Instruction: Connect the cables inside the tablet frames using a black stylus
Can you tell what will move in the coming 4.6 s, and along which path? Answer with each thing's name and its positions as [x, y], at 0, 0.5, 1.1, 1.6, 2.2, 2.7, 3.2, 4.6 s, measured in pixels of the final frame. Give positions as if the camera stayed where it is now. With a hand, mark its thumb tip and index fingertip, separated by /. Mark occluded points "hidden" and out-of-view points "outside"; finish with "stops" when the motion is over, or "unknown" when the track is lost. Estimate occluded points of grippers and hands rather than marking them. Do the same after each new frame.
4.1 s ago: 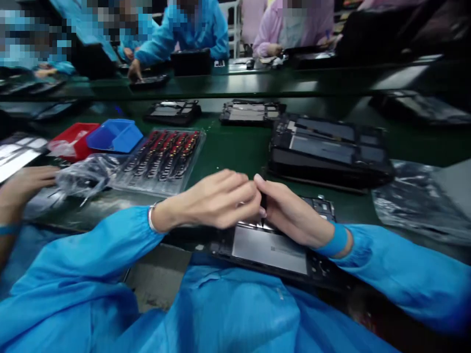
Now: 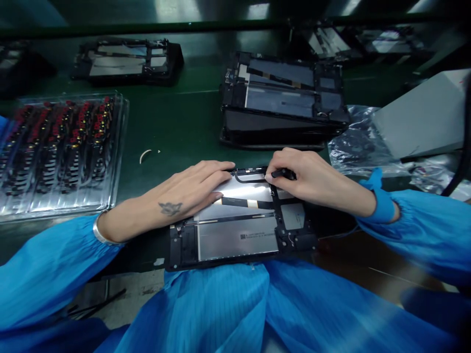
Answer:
open black tablet frame: [239, 214] [239, 214] [239, 214] [239, 214] [239, 214] [230, 205] outside [218, 188]
black stylus: [284, 174] [283, 173] [282, 172] [279, 174] [301, 303] [270, 282] [470, 293] hidden
left hand: [222, 195]/[230, 181] [222, 194]/[231, 184] [219, 192]/[237, 179] [218, 190]/[236, 180] [242, 177]/[255, 169] [243, 164]/[236, 164] [234, 147]/[226, 160] [223, 147]/[206, 127]
right hand: [268, 176]/[269, 181] [267, 176]/[267, 180] [268, 174]/[271, 178] [269, 175]/[272, 179] [374, 319]/[247, 273] [246, 288]/[238, 257] [346, 224]/[371, 214] [336, 276]/[307, 261]

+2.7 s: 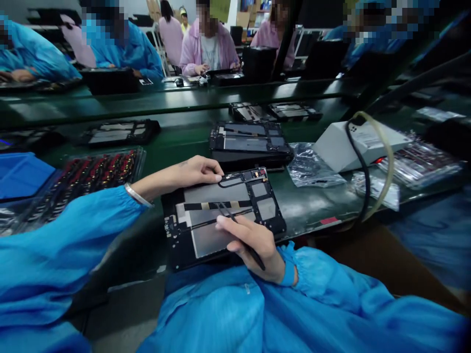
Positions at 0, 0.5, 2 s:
open black tablet frame: [221, 214] [309, 147] [207, 196]
black stylus: [241, 238] [327, 214] [284, 226]
left hand: [224, 179]/[222, 182] [212, 162]/[210, 171] [209, 165]/[200, 157]
right hand: [229, 252]/[219, 219] [277, 197]/[286, 189] [258, 207]/[239, 195]

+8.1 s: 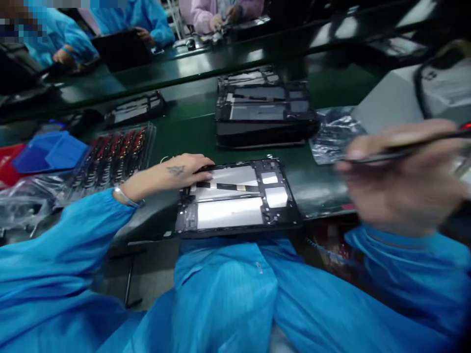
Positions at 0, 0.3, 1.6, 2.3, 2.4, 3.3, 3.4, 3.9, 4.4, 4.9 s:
black stylus: [405, 150] [238, 146] [240, 149] [257, 144] [258, 143] [218, 151] [212, 152] [202, 147] [206, 149] [209, 166]
thin black flex cable: hidden hidden hidden hidden hidden [118, 140] [127, 145] [193, 140] [191, 163] [191, 163]
pale adhesive backing strip: hidden hidden hidden hidden hidden hidden hidden hidden [191, 149] [201, 152]
left hand: [211, 172]/[213, 166] [205, 176]/[214, 172] [204, 176]/[215, 173] [187, 159]/[195, 159] [176, 153]/[183, 153] [116, 140]/[121, 137] [115, 136]/[123, 134] [198, 190]/[204, 180] [199, 195]/[207, 186] [180, 167]/[185, 170]
right hand: [436, 145]/[350, 143] [221, 154]/[227, 158] [226, 157]/[229, 161] [240, 150]/[243, 153] [241, 149]/[243, 152] unknown

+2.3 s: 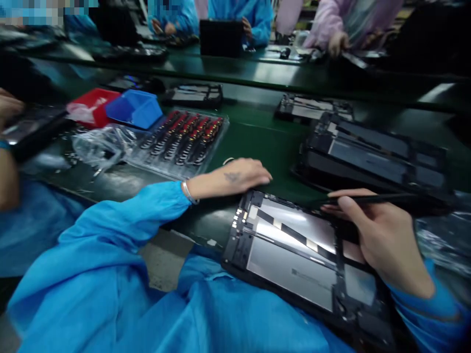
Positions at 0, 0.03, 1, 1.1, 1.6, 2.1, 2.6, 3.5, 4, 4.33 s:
black stylus: [368, 200] [369, 200] [339, 198] [335, 198] [316, 182] [323, 187] [311, 205] [319, 184] [341, 180] [362, 177]
thin black flex cable: hidden hidden [202, 123] [216, 135] [307, 168] [290, 192] [288, 190] [287, 166] [302, 179] [316, 179]
pale adhesive backing strip: hidden hidden hidden hidden hidden [280, 170] [288, 177] hidden hidden hidden
left hand: [260, 172]/[263, 173] [250, 159]/[252, 161] [201, 123]/[205, 121] [212, 122]/[218, 123] [281, 224]/[295, 217] [285, 232]/[297, 226] [276, 190]/[274, 193] [270, 164]/[274, 162] [295, 194]/[284, 186] [310, 171]/[309, 169]

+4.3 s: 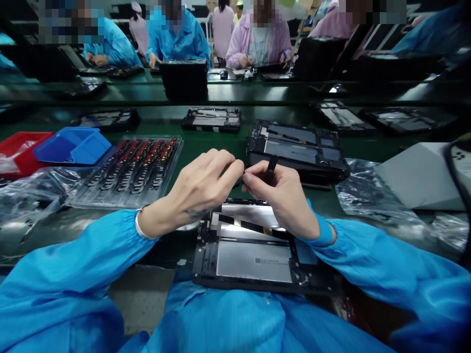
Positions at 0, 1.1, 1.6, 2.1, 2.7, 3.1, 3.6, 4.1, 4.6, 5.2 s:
black stylus: [271, 170] hidden hidden [266, 184] [263, 187] [283, 193] [298, 210] [294, 207] stops
thin black flex cable: [244, 178] hidden hidden [225, 207] [225, 171] [249, 189] [270, 212] stops
left hand: [237, 174]/[237, 172] [150, 249]/[156, 246] [163, 274]/[170, 267] [203, 227]/[200, 215] [234, 176]/[231, 186] [223, 192]/[227, 185] [235, 201]/[242, 201] [240, 215]/[249, 210] [241, 215]/[250, 213] [242, 215]/[257, 211]

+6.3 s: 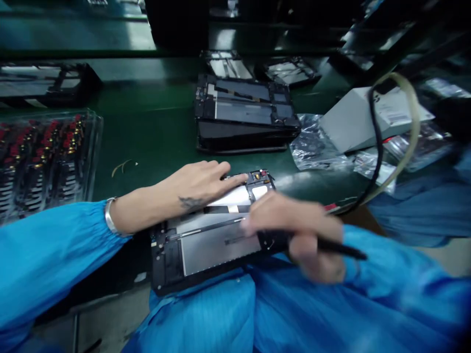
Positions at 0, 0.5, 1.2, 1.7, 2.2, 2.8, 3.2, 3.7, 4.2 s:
open black tablet frame: [213, 230] [217, 228] hidden [235, 179] [236, 180] [235, 175] [229, 188] [229, 181] [212, 229]
black stylus: [327, 245] [264, 269] [382, 203] [313, 178] [312, 177] [328, 186] [309, 197] [307, 194] [269, 247]
left hand: [223, 185]/[239, 179] [224, 174]/[220, 176] [197, 175]/[178, 169] [179, 148]/[168, 183] [186, 149]/[176, 176] [177, 134]/[161, 169] [188, 147]/[171, 176] [185, 147]/[167, 176] [192, 170]/[198, 150]
right hand: [271, 237]/[235, 225] [236, 276]/[222, 235] [325, 166]/[332, 153] [277, 163]/[272, 141] [278, 156]/[273, 136] [292, 162]/[279, 136] [280, 174]/[262, 158] [277, 173]/[266, 149] [241, 258]/[215, 257]

